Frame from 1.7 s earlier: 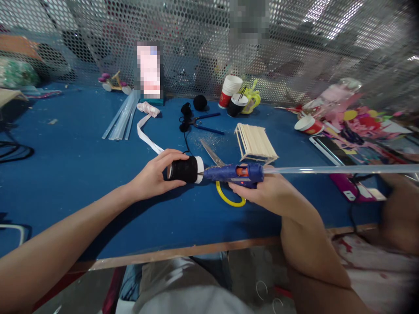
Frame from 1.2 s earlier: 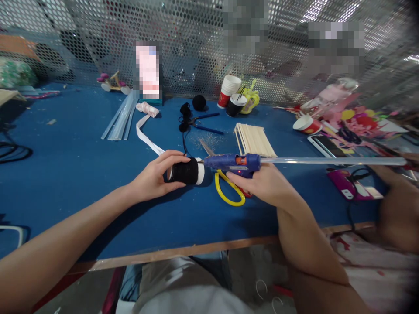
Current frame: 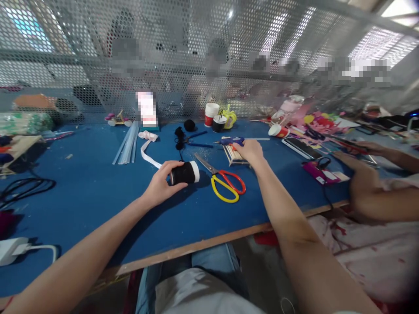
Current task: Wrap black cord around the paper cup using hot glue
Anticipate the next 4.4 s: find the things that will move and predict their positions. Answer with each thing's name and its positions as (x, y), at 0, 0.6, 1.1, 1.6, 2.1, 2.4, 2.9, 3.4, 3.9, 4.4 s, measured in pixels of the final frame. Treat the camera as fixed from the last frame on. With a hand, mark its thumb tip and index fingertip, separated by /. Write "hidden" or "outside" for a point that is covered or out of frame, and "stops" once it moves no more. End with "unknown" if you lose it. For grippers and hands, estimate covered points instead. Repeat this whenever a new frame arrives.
paper cup wrapped in black cord: (185, 173) (193, 180) (195, 187) (192, 183) (195, 188) (195, 188) (196, 186) (196, 183) (193, 180) (187, 172)
black cord: (180, 154) (180, 154) (191, 161) (205, 163) (208, 164) (204, 162) (200, 162) (200, 161) (198, 160) (196, 157)
left hand: (185, 183)/(184, 164) (190, 191)/(194, 172) (191, 198)/(199, 180) (191, 189)/(189, 172) (193, 195)/(191, 177) (193, 199)/(193, 177) (192, 198)/(193, 174) (193, 196)/(192, 172) (191, 190)/(190, 169) (189, 182)/(183, 163)
right hand: (234, 144)/(240, 148) (197, 156)/(195, 166) (192, 173)/(192, 173) (204, 156)/(207, 155) (205, 153)/(208, 156) (201, 159)/(204, 160) (198, 166)/(202, 167) (197, 166)/(201, 167) (196, 166)/(200, 166) (200, 159)/(202, 160)

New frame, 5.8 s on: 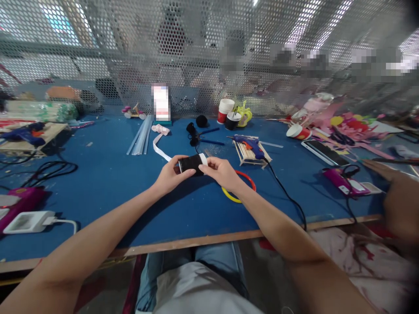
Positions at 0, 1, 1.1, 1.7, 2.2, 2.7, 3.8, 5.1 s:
paper cup wrapped in black cord: (192, 164) (197, 162) (196, 162) (199, 172) (203, 183) (205, 187) (195, 169) (193, 169)
blue hot glue gun: (252, 144) (252, 144) (252, 144) (252, 144) (252, 144) (252, 144) (238, 150) (232, 148)
black cord: (198, 152) (197, 149) (197, 149) (202, 155) (209, 158) (202, 162) (194, 151) (194, 151)
left hand: (194, 172)/(189, 159) (195, 174)/(189, 155) (194, 172)/(189, 157) (197, 182)/(197, 163) (199, 183)/(202, 172) (202, 190)/(206, 176) (194, 179)/(192, 161) (192, 173)/(191, 159)
right hand: (201, 166)/(201, 168) (201, 170)/(200, 168) (201, 171)/(200, 168) (216, 151)/(203, 159) (221, 147)/(201, 155) (208, 147)/(198, 163) (257, 141)/(259, 141) (228, 159)/(229, 162)

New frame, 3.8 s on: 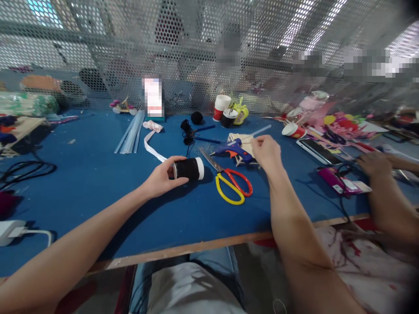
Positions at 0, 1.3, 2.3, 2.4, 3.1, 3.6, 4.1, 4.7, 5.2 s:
blue hot glue gun: (234, 149) (229, 147) (226, 166) (226, 167) (227, 167) (228, 166) (229, 170) (228, 164) (229, 164)
left hand: (188, 180)/(186, 160) (185, 174)/(185, 159) (184, 173)/(184, 158) (185, 172)/(184, 158) (185, 172)/(185, 158) (185, 177)/(185, 159) (185, 178)/(186, 160) (183, 181)/(188, 164) (183, 181)/(188, 163)
right hand: (254, 140)/(256, 140) (224, 159)/(225, 162) (222, 173)/(222, 174) (223, 174)/(223, 176) (224, 176)/(226, 179) (224, 173)/(227, 177) (224, 178)/(231, 183) (225, 172)/(228, 177) (226, 172)/(231, 177)

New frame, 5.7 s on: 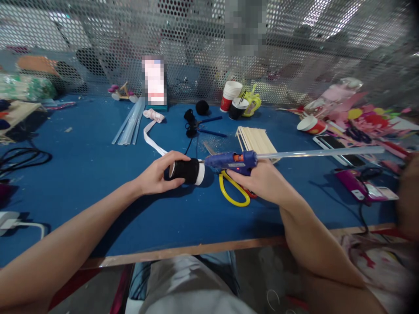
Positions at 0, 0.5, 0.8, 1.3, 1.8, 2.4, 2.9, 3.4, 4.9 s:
paper cup wrapped in black cord: (188, 171) (188, 171) (187, 169) (186, 166) (187, 166) (190, 170) (190, 168) (190, 168) (194, 178)
blue hot glue gun: (234, 161) (233, 161) (235, 163) (234, 167) (236, 164) (236, 158) (269, 127) (257, 136) (261, 142)
black cord: (189, 146) (189, 146) (189, 146) (189, 146) (189, 146) (189, 146) (189, 146) (189, 146) (210, 151)
right hand: (229, 170)/(235, 176) (231, 170)/(239, 177) (230, 172)/(236, 178) (229, 177)/(238, 184) (230, 173)/(235, 179) (232, 167)/(234, 172) (261, 133)/(265, 143) (256, 138)/(264, 138) (206, 136)/(212, 144)

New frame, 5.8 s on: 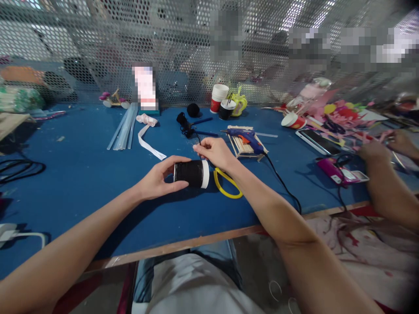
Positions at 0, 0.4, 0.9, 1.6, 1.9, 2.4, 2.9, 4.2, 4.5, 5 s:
paper cup wrapped in black cord: (192, 174) (192, 173) (190, 168) (184, 161) (185, 161) (185, 162) (184, 161) (189, 174) (190, 175) (185, 165)
black cord: (199, 143) (197, 145) (194, 144) (195, 144) (195, 144) (195, 145) (195, 145) (188, 149) (179, 146) (183, 144)
left hand: (187, 184)/(190, 162) (187, 183)/(189, 160) (185, 179)/(187, 156) (182, 173)/(181, 152) (183, 173)/(181, 151) (183, 174)/(182, 152) (183, 173)/(182, 152) (188, 180)/(189, 164) (189, 184)/(187, 157) (186, 176)/(185, 154)
right hand: (192, 146)/(200, 153) (190, 151)/(199, 157) (192, 148)/(199, 153) (198, 158)/(200, 163) (198, 157)/(200, 162) (199, 155)/(200, 162) (198, 161)/(201, 166) (189, 128)/(180, 147) (175, 133)/(174, 153) (247, 123)/(246, 127)

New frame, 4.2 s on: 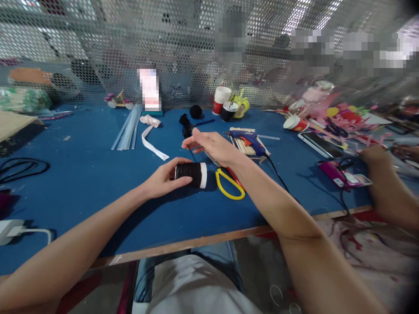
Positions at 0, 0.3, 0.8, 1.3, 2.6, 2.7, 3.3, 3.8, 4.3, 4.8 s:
paper cup wrapped in black cord: (191, 174) (192, 175) (188, 165) (189, 167) (184, 162) stops
blue hot glue gun: (249, 139) (249, 139) (249, 139) (253, 130) (225, 160) (225, 161) (224, 162) (227, 160) stops
black cord: (191, 150) (182, 146) (186, 145) stops
left hand: (191, 180)/(192, 165) (191, 185)/(190, 158) (188, 176)/(188, 155) (189, 179)/(189, 156) (185, 167)/(183, 153) (184, 167)/(183, 153) (185, 166)/(183, 153) (185, 169)/(184, 153) stops
right hand: (193, 129)/(183, 148) (179, 134)/(177, 154) (250, 125)/(248, 129) (253, 142)/(259, 134) (224, 169)/(220, 172) (224, 170)/(220, 172) (224, 170)/(221, 173) (227, 169)/(222, 175) (231, 169)/(220, 173) (234, 166)/(221, 169)

